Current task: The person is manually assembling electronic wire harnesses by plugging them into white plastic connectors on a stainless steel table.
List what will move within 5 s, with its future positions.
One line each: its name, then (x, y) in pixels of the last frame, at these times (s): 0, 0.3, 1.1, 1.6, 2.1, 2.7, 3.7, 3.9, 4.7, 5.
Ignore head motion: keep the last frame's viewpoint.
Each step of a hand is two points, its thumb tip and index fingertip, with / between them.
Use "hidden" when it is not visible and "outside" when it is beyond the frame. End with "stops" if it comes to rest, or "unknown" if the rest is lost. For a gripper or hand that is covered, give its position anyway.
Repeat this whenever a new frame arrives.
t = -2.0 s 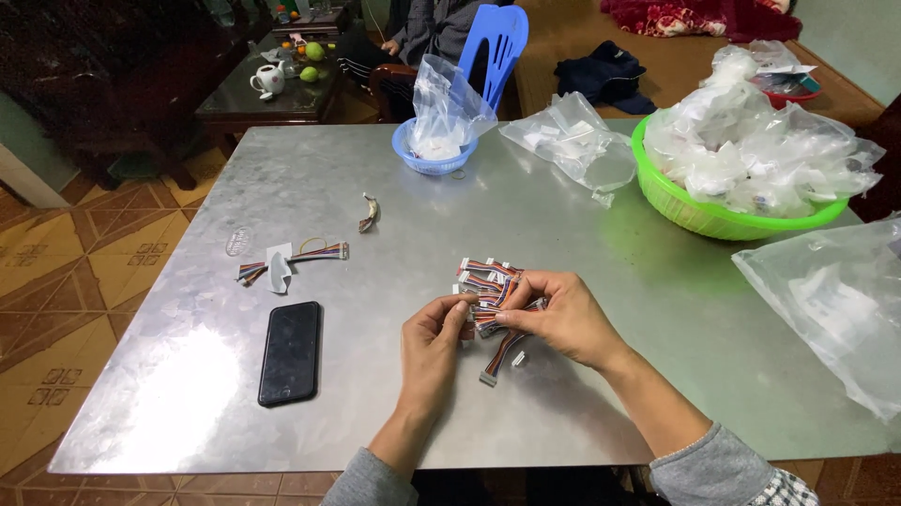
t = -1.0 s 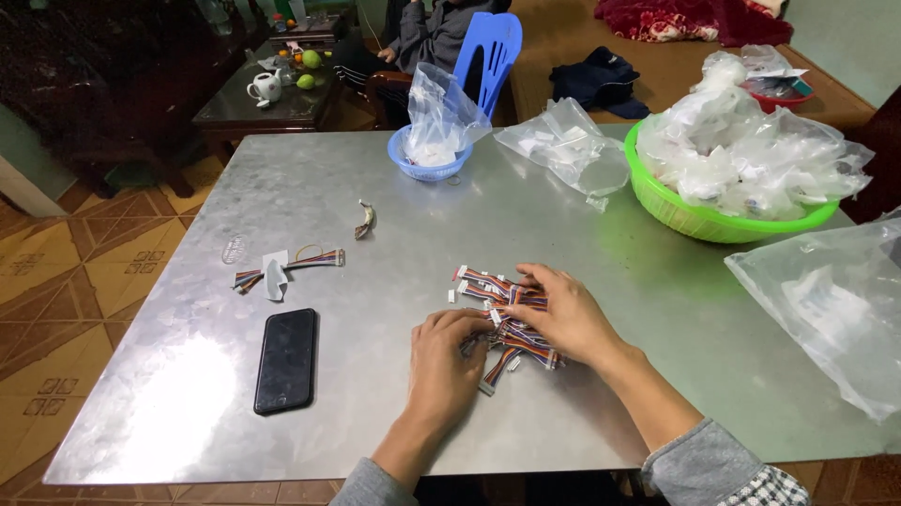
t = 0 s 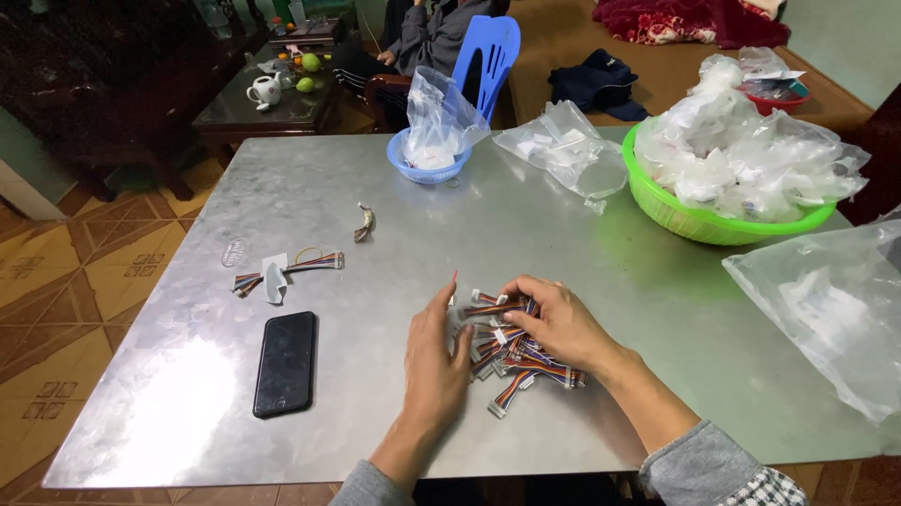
left hand: (468, 330)/(454, 279) (466, 335)/(475, 305) (475, 329)/(478, 319) (466, 326)/(466, 313) (465, 323)/(459, 311) (463, 316)/(457, 307) (472, 346)/(478, 332) (454, 343)/(467, 324) (457, 336)/(476, 330) (456, 323)/(461, 301)
right hand: (507, 313)/(503, 306) (499, 326)/(488, 311) (499, 325)/(486, 311) (508, 309)/(491, 298) (504, 311)/(490, 300) (509, 305)/(494, 298) (525, 340)/(522, 307) (533, 333)/(527, 308) (530, 333)/(532, 326) (531, 308)/(533, 306)

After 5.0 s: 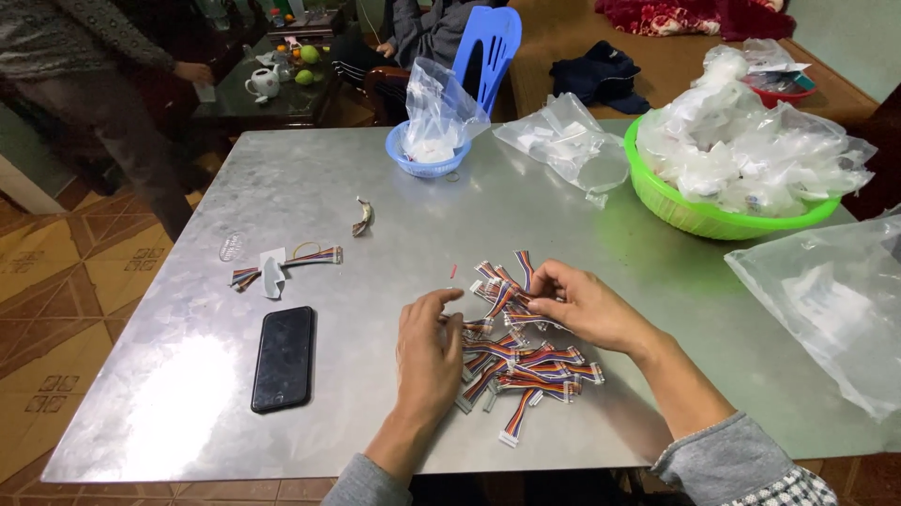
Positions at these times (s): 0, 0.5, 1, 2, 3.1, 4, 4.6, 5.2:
multicolored wire harness with white connectors: (521, 410) (521, 410) (521, 410) (521, 410) (521, 410) (521, 410) (521, 410) (507, 395)
left hand: (455, 317)/(461, 295) (465, 321)/(472, 293) (468, 314)/(466, 302) (454, 322)/(456, 301) (433, 330)/(449, 308) (451, 328)/(461, 309) (457, 328)/(462, 310) (459, 326)/(464, 308)
right hand: (531, 303)/(533, 301) (514, 318)/(505, 308) (515, 309)/(512, 295) (516, 326)/(516, 312) (500, 345)/(500, 324) (546, 395)/(546, 340) (536, 309)/(537, 305) (533, 388)/(544, 344)

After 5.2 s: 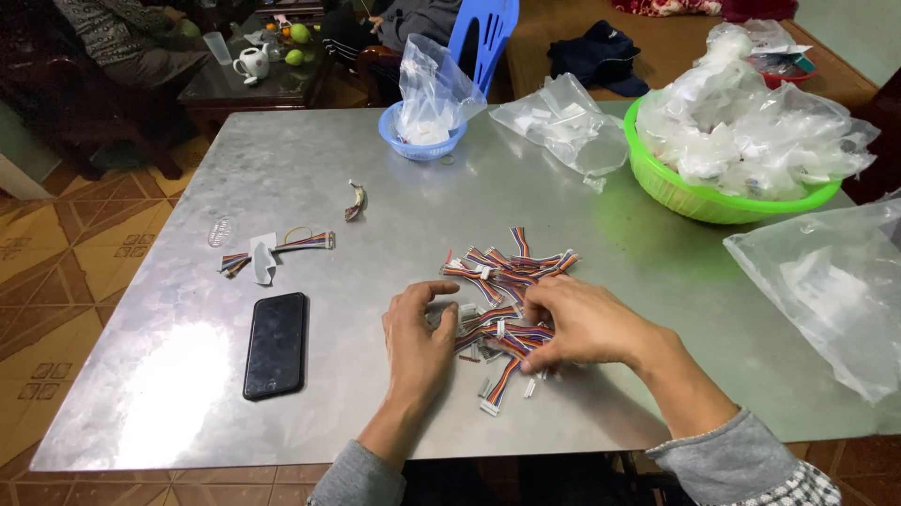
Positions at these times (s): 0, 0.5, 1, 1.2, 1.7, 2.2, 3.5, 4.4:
bunch of multicolored wire harnesses: (510, 312) (500, 296) (496, 298) stops
left hand: (454, 310)/(459, 292) (468, 302)/(477, 285) (457, 297)/(461, 293) (467, 298)/(473, 293) (460, 293)/(470, 291) (469, 296)/(479, 290) (460, 287)/(478, 286) (458, 287)/(469, 284)
right hand: (529, 372)/(540, 328) (514, 314)/(504, 307) (517, 313)/(500, 305) (508, 314)/(488, 304) (506, 310)/(483, 311) (516, 298)/(497, 307) (510, 304)/(489, 309) (506, 304)/(487, 310)

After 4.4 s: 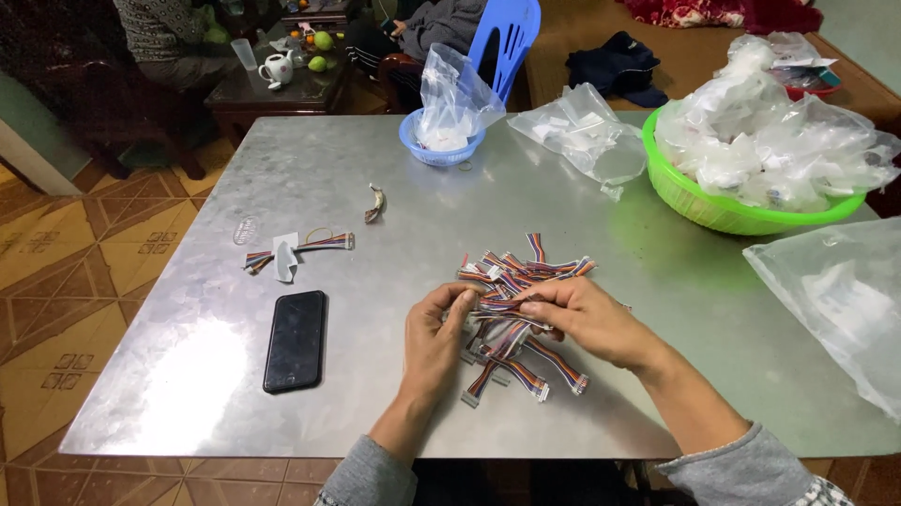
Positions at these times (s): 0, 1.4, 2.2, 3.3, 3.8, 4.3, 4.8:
bunch of multicolored wire harnesses: (507, 306) (512, 298) (516, 294) (517, 301) (523, 297) (515, 293) (511, 295)
left hand: (474, 290)/(484, 288) (459, 289)/(469, 280) (465, 308)/(475, 297) (459, 301)/(463, 297) (484, 328)/(474, 324) (499, 312)/(498, 296) (471, 299)/(471, 289)
right hand: (521, 307)/(502, 314) (505, 318)/(498, 322) (515, 354)/(527, 353) (543, 336)/(550, 324) (541, 360)/(553, 358) (522, 325)/(523, 323) (528, 317)/(525, 304)

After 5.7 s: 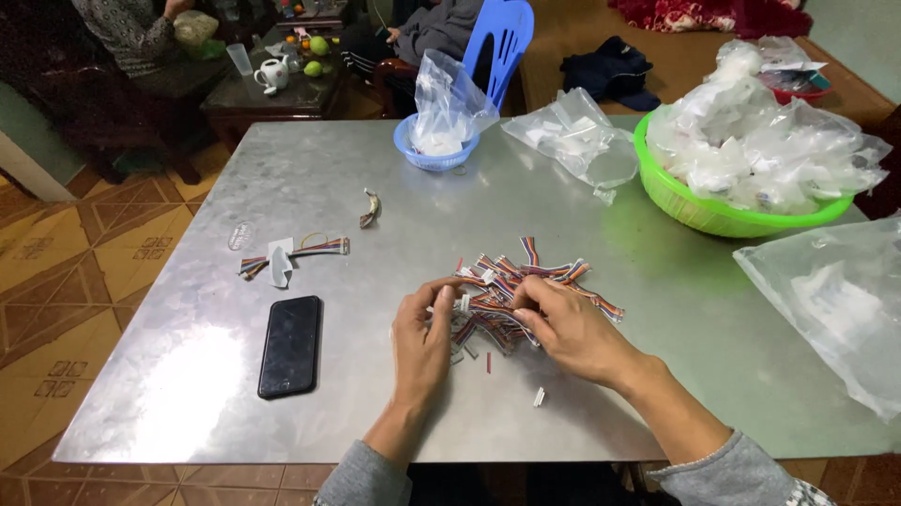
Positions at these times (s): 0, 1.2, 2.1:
left hand: (447, 288)/(462, 280) (464, 333)/(456, 330) (453, 301)/(463, 295)
right hand: (520, 313)/(520, 314) (507, 345)/(505, 334) (507, 330)/(478, 289)

